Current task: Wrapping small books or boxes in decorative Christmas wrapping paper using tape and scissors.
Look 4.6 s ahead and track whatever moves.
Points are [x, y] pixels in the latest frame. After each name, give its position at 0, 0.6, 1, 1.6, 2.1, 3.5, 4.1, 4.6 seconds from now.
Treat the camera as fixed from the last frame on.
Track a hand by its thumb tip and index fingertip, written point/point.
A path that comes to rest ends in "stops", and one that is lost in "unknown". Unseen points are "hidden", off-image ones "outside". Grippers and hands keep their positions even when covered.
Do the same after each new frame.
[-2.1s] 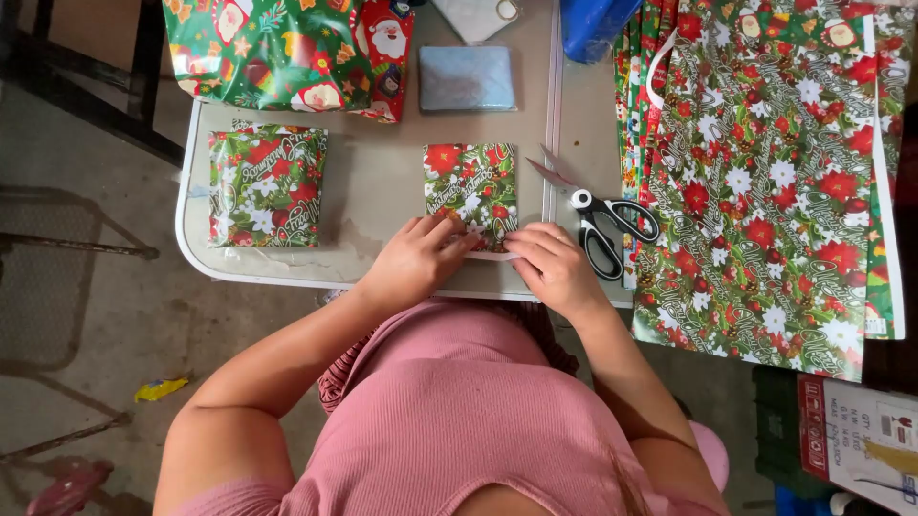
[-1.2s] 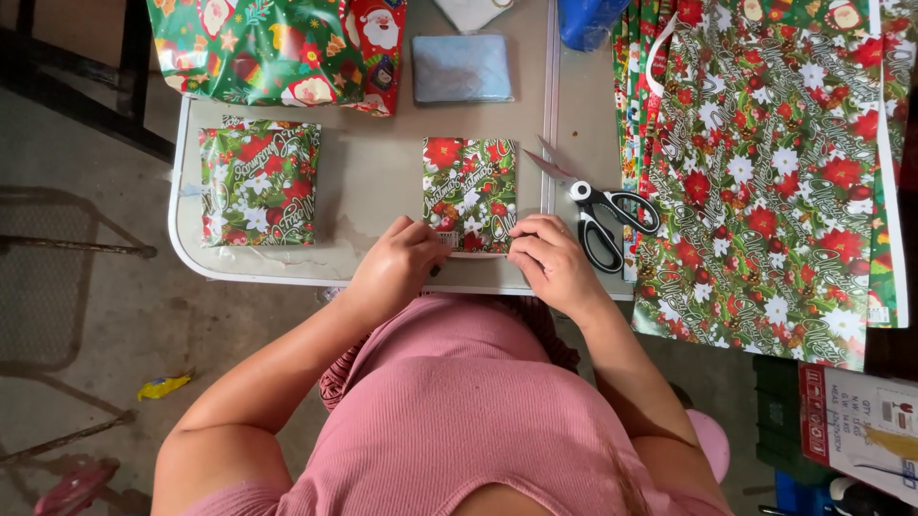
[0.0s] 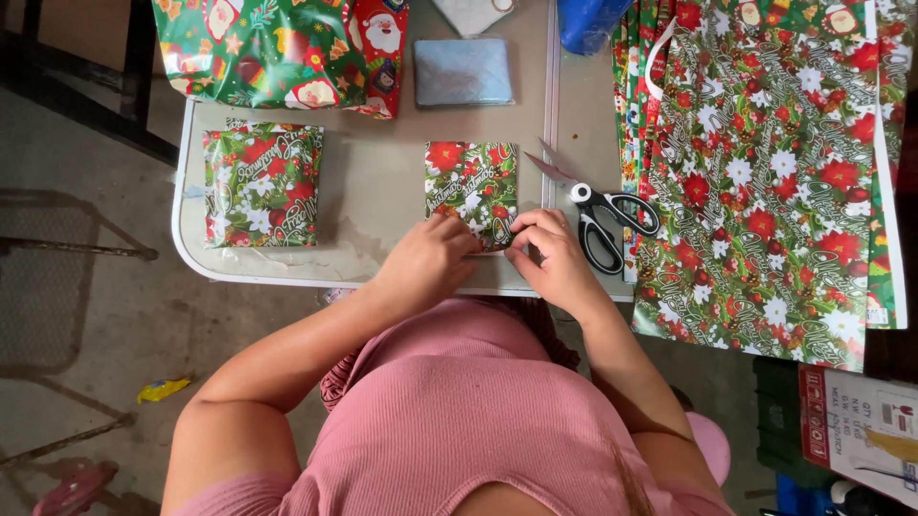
left hand: [473, 264]/[473, 253] [485, 252]/[472, 250] [482, 245]/[467, 248] [493, 246]/[476, 249] [490, 249]/[477, 251] [489, 251]/[472, 249] [485, 253]/[451, 245] [470, 253]/[439, 247]
right hand: [508, 252]/[517, 252] [514, 248]/[519, 247] [511, 248]/[523, 247] [511, 250]/[522, 249] [511, 250]/[518, 242] [502, 255]/[515, 242] [492, 253]/[502, 244] [488, 259]/[500, 248]

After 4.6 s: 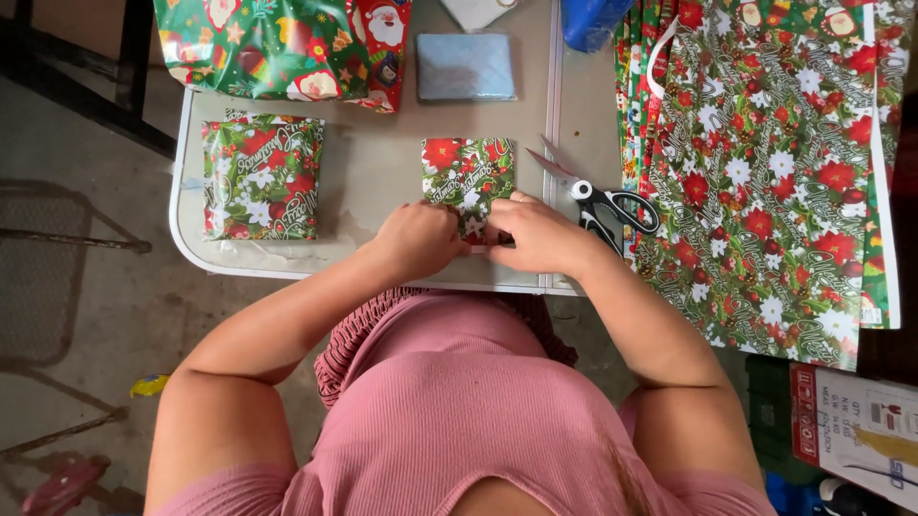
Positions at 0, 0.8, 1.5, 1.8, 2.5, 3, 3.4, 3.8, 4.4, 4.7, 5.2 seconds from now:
left hand: [473, 248]/[443, 242] [452, 249]/[417, 241] [436, 240]/[412, 245] [430, 236]/[412, 239] [435, 253]/[424, 248] [436, 254]/[441, 253] [448, 255]/[445, 261] [437, 256]/[437, 266] [461, 219]/[463, 207] [588, 44]/[592, 27] outside
right hand: [492, 254]/[504, 244] [476, 250]/[501, 246] [445, 253]/[488, 237] [438, 251]/[481, 235] [468, 248]/[501, 244] [519, 252]/[525, 238] [515, 246]/[521, 239] [528, 210]/[534, 209] outside [629, 72]/[628, 71] [618, 69]/[607, 81]

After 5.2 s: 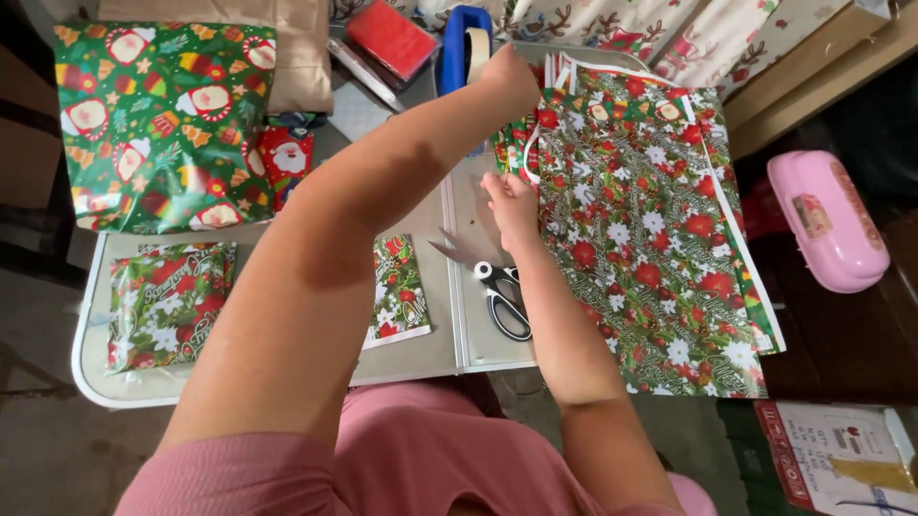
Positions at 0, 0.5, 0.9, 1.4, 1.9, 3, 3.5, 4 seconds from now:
small poinsettia wrapping paper pouch: [394, 291] [394, 291] [394, 291] [394, 291] [383, 295] [385, 295] [383, 293] [380, 278]
strip of clear tape: [508, 148] [482, 163] [384, 300] [389, 344] [388, 344] hidden hidden hidden
left hand: [506, 110]/[502, 109] [474, 122]/[474, 130] [343, 313]/[341, 304] [363, 365]/[362, 332] [368, 358]/[357, 338] [375, 352]/[355, 323] stops
right hand: [487, 175]/[483, 184] [485, 177]/[489, 186] [419, 307]/[421, 306] [418, 346]/[406, 325] [411, 343]/[405, 325] [406, 346]/[417, 317] [421, 342]/[423, 312] [363, 354]/[381, 320]

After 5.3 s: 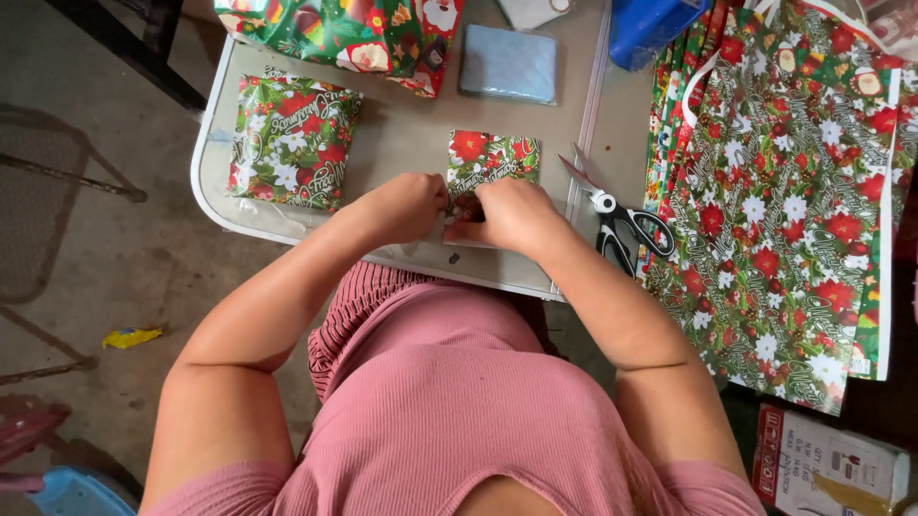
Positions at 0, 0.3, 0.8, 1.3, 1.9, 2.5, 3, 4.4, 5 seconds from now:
small poinsettia wrapping paper pouch: [492, 169] [492, 168] [495, 189] [497, 197] [530, 199] [539, 89] [538, 27] [558, 73] [554, 67]
black and white scissors: [612, 214] [612, 214] [612, 214] [612, 214] [612, 214] [614, 219] [611, 225] [598, 230] [625, 222]
left hand: [436, 205]/[429, 203] [429, 205]/[430, 202] [478, 179]/[449, 138] [472, 156]/[472, 122] [505, 251]/[490, 224] [521, 175]/[511, 178] [535, 123]/[520, 133] [541, 156]/[525, 164] [540, 154]/[526, 162]
right hand: [438, 246]/[486, 222] [439, 246]/[487, 218] [524, 192]/[520, 203] [546, 210]/[554, 177] [558, 208]/[567, 213] [630, 251]/[639, 217] [624, 265]/[637, 219] [581, 281]/[594, 224] [594, 252]/[627, 224]

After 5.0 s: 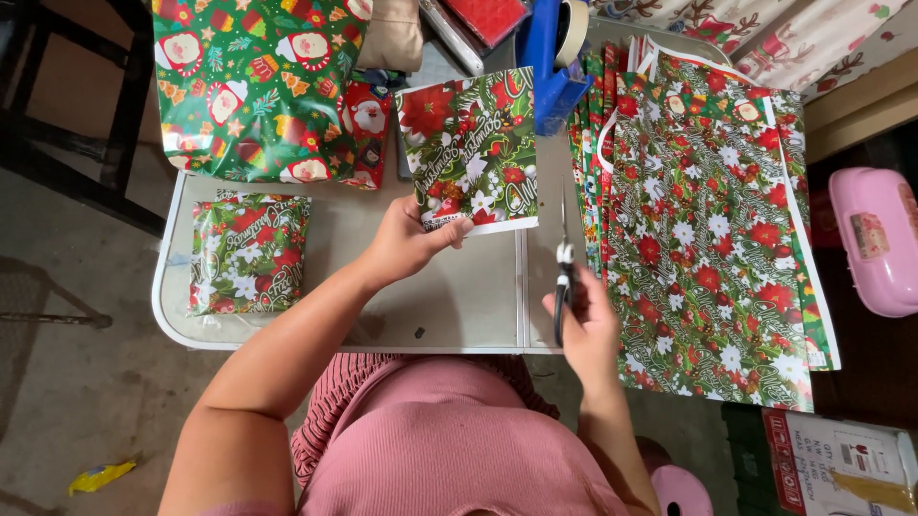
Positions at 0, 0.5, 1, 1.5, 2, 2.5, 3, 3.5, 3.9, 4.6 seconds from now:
small poinsettia wrapping paper pouch: [469, 152] [494, 173] [520, 192] [463, 265] [464, 277] [466, 275] [463, 284] stops
light blue quilted booklet in plastic: [403, 158] [403, 158] [403, 158] [403, 158] [428, 161] [611, 235] [591, 249] [577, 256] [552, 288] hidden
left hand: [473, 225]/[462, 234] [479, 240]/[468, 242] [481, 232]/[456, 255] [427, 249]/[421, 220] [477, 282]/[482, 210] [486, 269]/[506, 225] [498, 236]/[495, 229] [497, 238]/[498, 236] [501, 250]/[499, 247] [504, 235]/[503, 234]
right hand: [545, 300]/[569, 269] [574, 268]/[587, 263] [546, 260]/[541, 287] [540, 271]/[534, 280] [448, 164]/[470, 120] [584, 232]/[609, 212] [584, 266]/[589, 266] [588, 269]/[592, 266] [560, 280]/[559, 269] [491, 284]/[499, 257]

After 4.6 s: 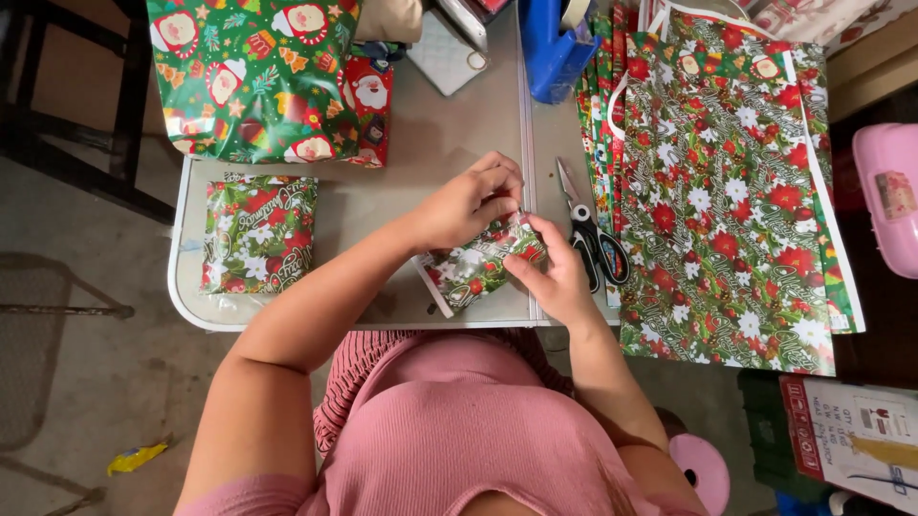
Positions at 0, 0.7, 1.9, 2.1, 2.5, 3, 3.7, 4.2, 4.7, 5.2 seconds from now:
small poinsettia wrapping paper pouch: [478, 262] [503, 282] [500, 276] [482, 268] [505, 240] [507, 263] [495, 263] [486, 272] [484, 270] [452, 263]
light blue quilted booklet in plastic: hidden hidden hidden hidden [498, 229] [509, 263] hidden hidden hidden hidden
left hand: [519, 205]/[519, 204] [516, 210]/[514, 208] [510, 249]/[538, 224] [519, 241]/[543, 190] [468, 282]/[470, 200] [507, 283]/[498, 249] [501, 248]/[497, 235] [481, 244]/[475, 221] [444, 229]/[448, 236] [449, 226]/[423, 199]
right hand: [507, 257]/[514, 229] [536, 227]/[540, 227] [514, 280]/[510, 216] [487, 281]/[496, 241] [540, 229]/[544, 237] [522, 275]/[529, 246] [506, 250]/[511, 230] [500, 246]/[505, 238] [527, 239]/[531, 238] [546, 195]/[544, 186]

